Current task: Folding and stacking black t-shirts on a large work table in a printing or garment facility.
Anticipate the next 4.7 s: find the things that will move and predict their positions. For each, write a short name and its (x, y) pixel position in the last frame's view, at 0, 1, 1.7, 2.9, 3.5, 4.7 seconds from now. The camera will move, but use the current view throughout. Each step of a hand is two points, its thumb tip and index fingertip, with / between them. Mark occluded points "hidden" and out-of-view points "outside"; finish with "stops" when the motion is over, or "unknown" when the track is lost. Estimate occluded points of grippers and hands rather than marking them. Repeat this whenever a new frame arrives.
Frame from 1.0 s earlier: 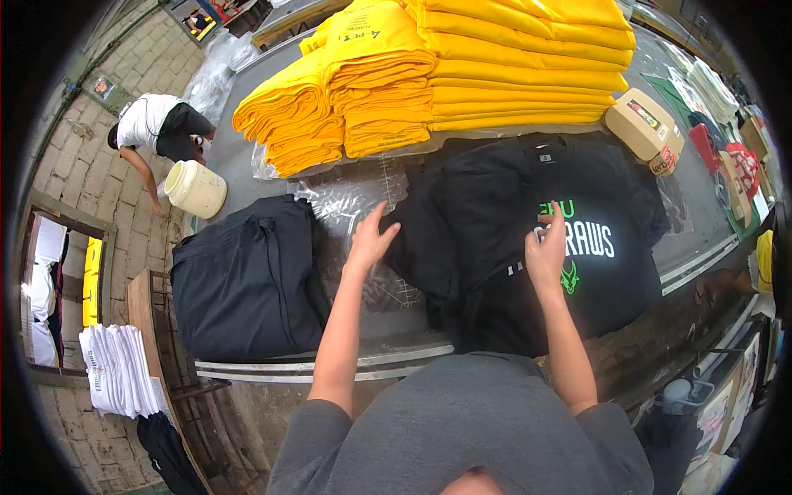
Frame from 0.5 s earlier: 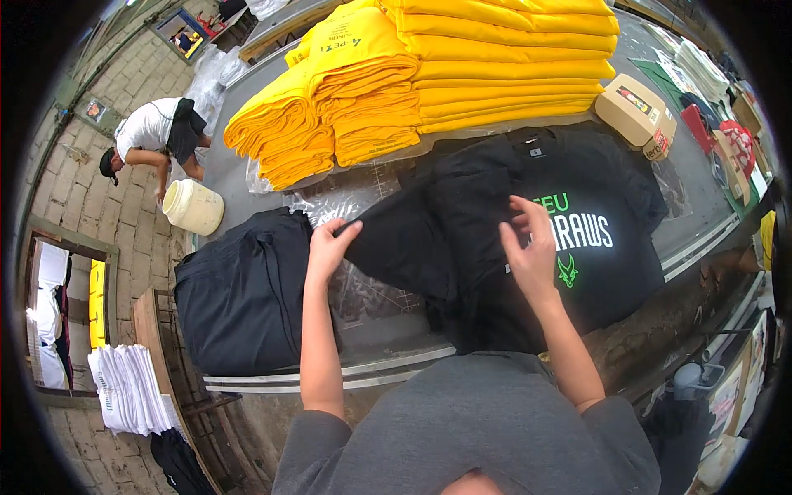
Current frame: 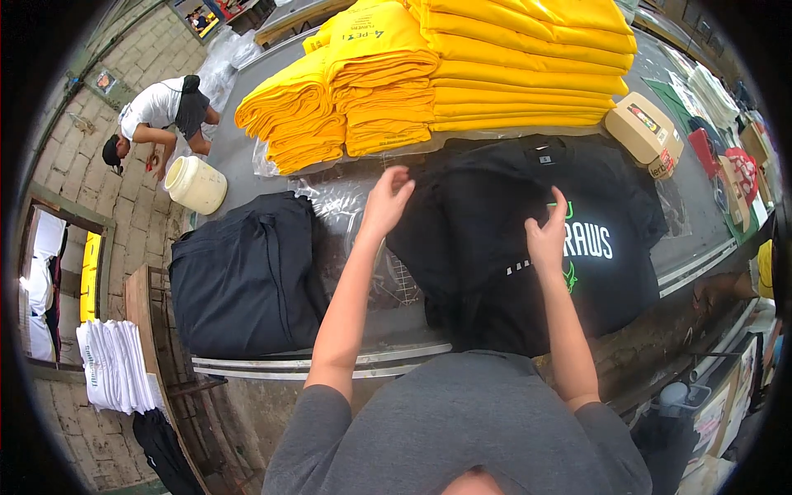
black printed t-shirts: (535, 247) (533, 248) (536, 245) (539, 247) (538, 255) (555, 248)
left hand: (413, 181)/(405, 169) (412, 210)/(400, 198) (411, 185)/(402, 198) (473, 172)/(487, 177) (508, 254)/(515, 225) (507, 234)/(486, 205)
right hand: (534, 221)/(554, 189) (527, 230)/(539, 196) (485, 225)/(485, 210) (513, 222)/(534, 200) (568, 301)/(580, 284) (640, 226)/(648, 228)

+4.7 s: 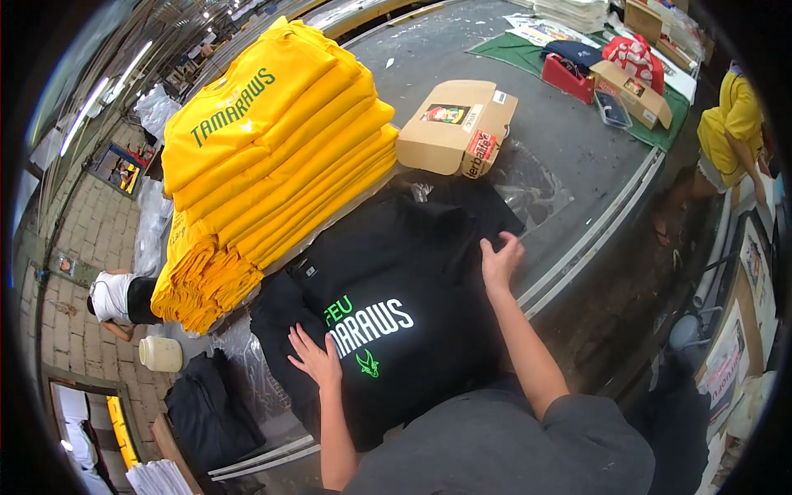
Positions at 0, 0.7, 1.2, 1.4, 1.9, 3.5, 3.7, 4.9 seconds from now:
black printed t-shirts: (384, 324) (383, 325) (378, 331) (372, 330) (367, 319) (392, 386) (374, 392) (359, 308)
right hand: (485, 241)/(503, 234) (473, 219)/(478, 218) (399, 314)/(381, 293) (402, 336)/(382, 320) (403, 283)/(405, 248) (533, 394)/(533, 377) (552, 297)/(533, 289) (509, 414)/(506, 405)

